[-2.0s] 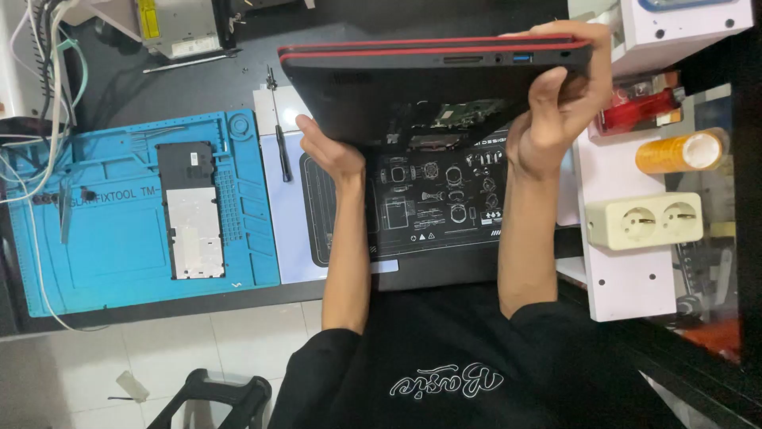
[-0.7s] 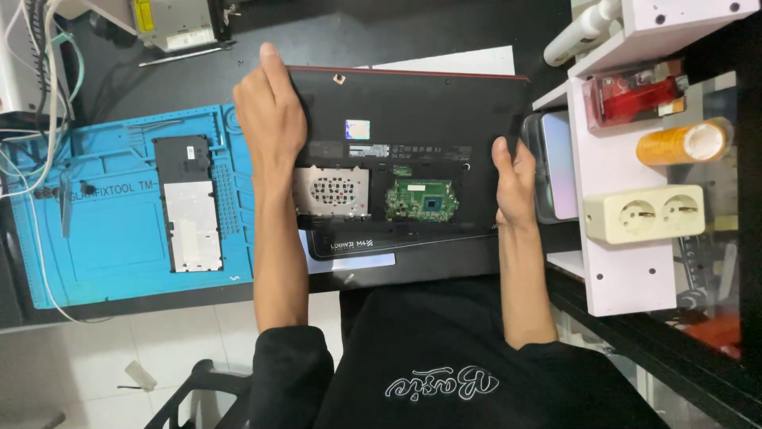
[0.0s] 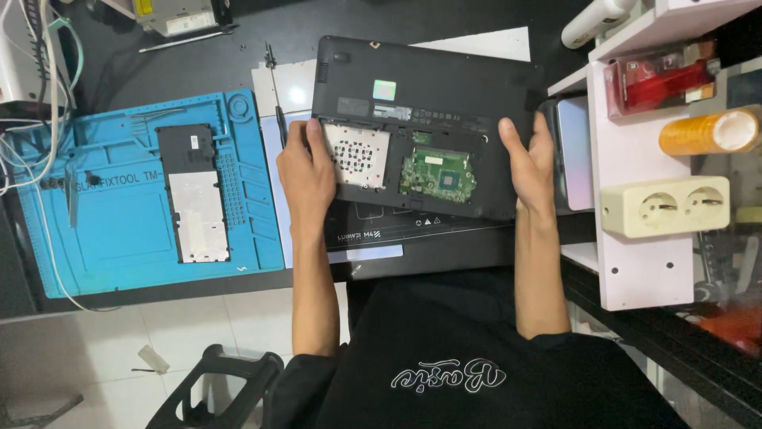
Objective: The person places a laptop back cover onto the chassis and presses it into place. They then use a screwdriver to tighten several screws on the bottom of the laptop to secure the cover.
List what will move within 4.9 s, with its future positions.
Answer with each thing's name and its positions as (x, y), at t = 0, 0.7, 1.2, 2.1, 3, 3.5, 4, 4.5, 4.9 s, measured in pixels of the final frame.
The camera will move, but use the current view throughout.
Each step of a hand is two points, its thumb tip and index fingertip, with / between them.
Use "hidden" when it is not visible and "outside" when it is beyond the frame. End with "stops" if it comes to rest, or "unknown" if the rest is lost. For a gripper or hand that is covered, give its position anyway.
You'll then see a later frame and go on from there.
black laptop with red trim: (426, 129) (401, 87) stops
black laptop back cover panel: (193, 194) (193, 194) (193, 194) (187, 196) (392, 118) (393, 115) (393, 118) (390, 116) (383, 117)
left hand: (312, 120)/(315, 128) (307, 119)/(303, 114) (310, 119)/(304, 114) (206, 222)/(146, 227) (378, 152)/(378, 132) (328, 121)/(302, 84) (328, 125)/(308, 92) (324, 125)/(303, 92) (321, 128)/(300, 95)
right hand: (507, 123)/(509, 100) (477, 82)/(496, 38) (489, 78)/(494, 40) (467, 98)/(466, 65) (469, 100)/(473, 58) (468, 94)/(478, 53) (462, 95)/(468, 63) (459, 97)/(464, 65) (451, 101)/(460, 69)

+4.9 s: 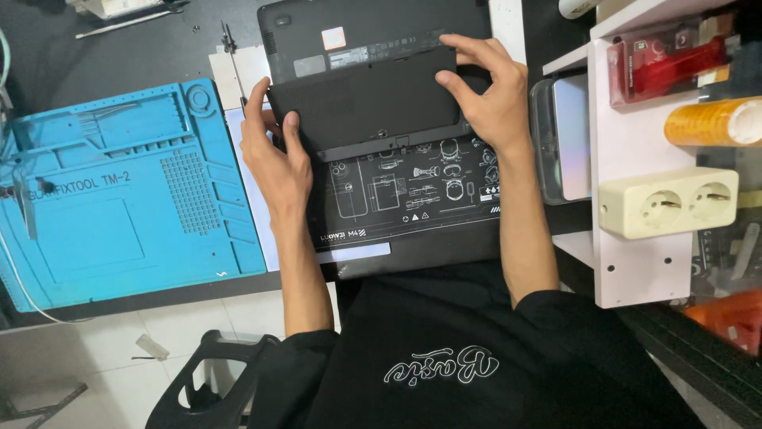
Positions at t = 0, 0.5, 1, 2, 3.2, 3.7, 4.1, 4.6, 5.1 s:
black laptop back cover panel: (363, 99) (366, 102) (366, 104) (365, 105) (364, 105) (365, 163) (367, 71) (394, 104) (381, 103)
left hand: (292, 117)/(263, 81) (294, 114)/(267, 78) (294, 115)/(268, 80) (294, 117)/(272, 84) (286, 121)/(261, 86) (280, 136)/(273, 124) (302, 143)/(288, 102) (297, 121)/(307, 106) (351, 168)/(325, 122)
right hand: (439, 77)/(448, 39) (438, 80)/(445, 45) (437, 84)/(447, 49) (440, 82)/(448, 50) (434, 100)/(450, 50) (447, 150)/(436, 131) (433, 117)/(437, 99) (456, 112)/(452, 46) (463, 75)/(462, 42)

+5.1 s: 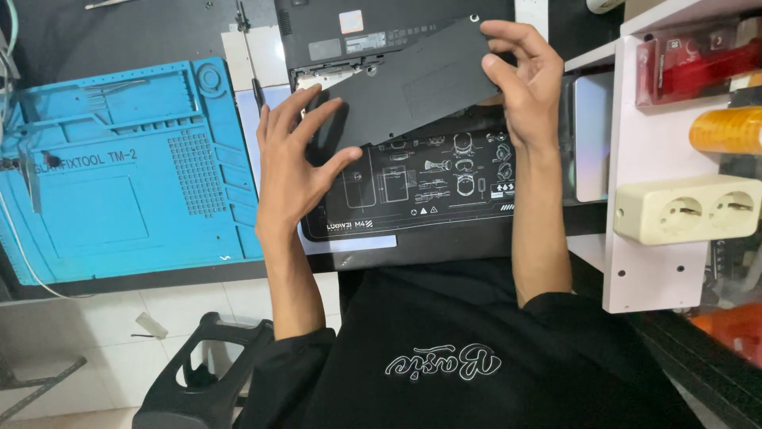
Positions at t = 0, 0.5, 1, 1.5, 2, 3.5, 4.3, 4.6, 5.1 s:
black laptop back cover panel: (399, 89) (387, 81) (384, 90) (383, 92) (382, 92) (391, 91) stops
left hand: (363, 156)/(339, 107) (335, 140)/(326, 106) (330, 136)/(325, 103) (329, 144)/(325, 107) (327, 142)/(328, 107) (411, 137)/(398, 89) (465, 156)/(483, 104) (463, 147)/(474, 90) (478, 123)/(484, 65)
right hand: (484, 63)/(485, 28) (475, 68)/(477, 37) (475, 73)/(472, 53) (454, 125)/(471, 66) (448, 125)/(469, 66) (450, 117)/(474, 44) (481, 99)/(495, 39) (483, 97)/(499, 40) (486, 99)/(506, 34)

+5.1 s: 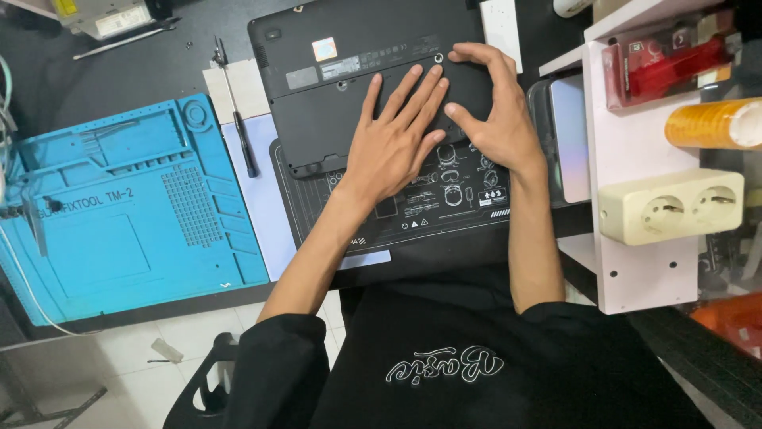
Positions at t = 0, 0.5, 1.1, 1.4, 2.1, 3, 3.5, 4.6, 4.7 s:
left hand: (443, 134)/(443, 79) (403, 136)/(384, 80) (337, 134)/(305, 97) (326, 144)/(287, 110) (336, 184)/(292, 148) (340, 182)/(312, 143) (380, 109)/(367, 55) (420, 36)/outside (456, 49)/outside
right hand: (449, 110)/(459, 47) (444, 113)/(451, 54) (444, 112)/(450, 55) (446, 113)/(452, 57) (445, 114)/(451, 59) (443, 114)/(449, 60) (443, 111)/(450, 57) (441, 108)/(465, 31) (442, 110)/(464, 31)

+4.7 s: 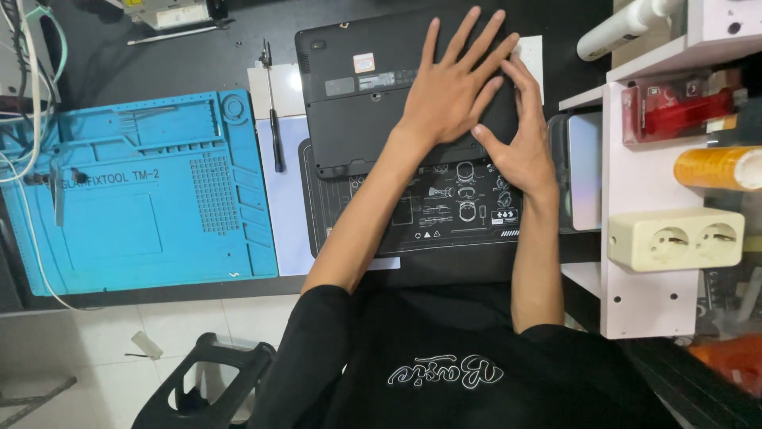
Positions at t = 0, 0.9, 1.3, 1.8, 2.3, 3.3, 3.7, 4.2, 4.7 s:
black laptop with red trim: (407, 89) (413, 85) (401, 88) (413, 82) (420, 182) (411, 149) (419, 130) (416, 116) (412, 114)
left hand: (492, 79)/(507, 29) (316, 81)/(278, 51) (309, 69)/(298, 52) (317, 138)/(294, 110) (358, 195)/(350, 161) (296, 197)/(303, 183) (326, 164)/(329, 164) (326, 144)/(317, 141) (345, 146)/(311, 138)
right hand: (474, 130)/(504, 63) (484, 127)/(527, 54) (503, 131)/(540, 57) (502, 142)/(490, 90) (488, 139)/(462, 125) (516, 118)/(505, 95) (504, 124)/(525, 67) (505, 123)/(522, 67) (492, 120)/(506, 71)

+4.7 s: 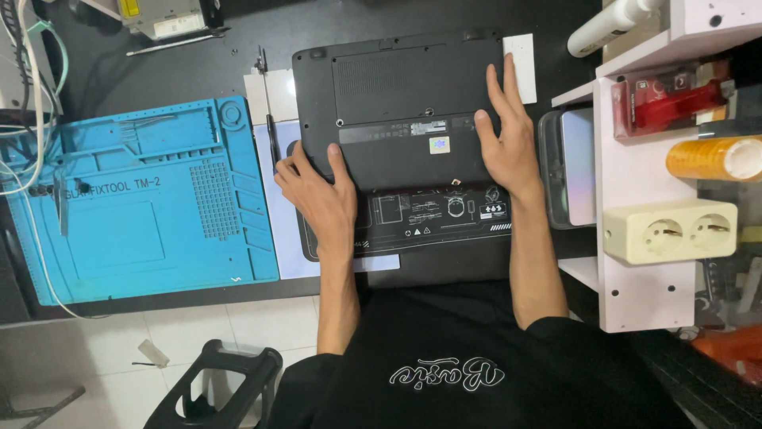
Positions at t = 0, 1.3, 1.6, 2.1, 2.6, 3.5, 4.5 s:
black laptop with red trim: (400, 113) (404, 105) (403, 105) (404, 105) (403, 102) (415, 20) (411, 25)
left hand: (335, 149)/(302, 143) (344, 151)/(306, 142) (344, 151)/(306, 142) (346, 145)/(307, 135) (341, 137)/(303, 129) (348, 53)/(311, 47) (342, 77)/(307, 59)
right hand: (480, 115)/(492, 65) (480, 109)/(487, 69) (479, 111)/(486, 72) (480, 111)/(485, 75) (481, 104)/(484, 70) (492, 21)/outside (504, 28)/(509, 12)

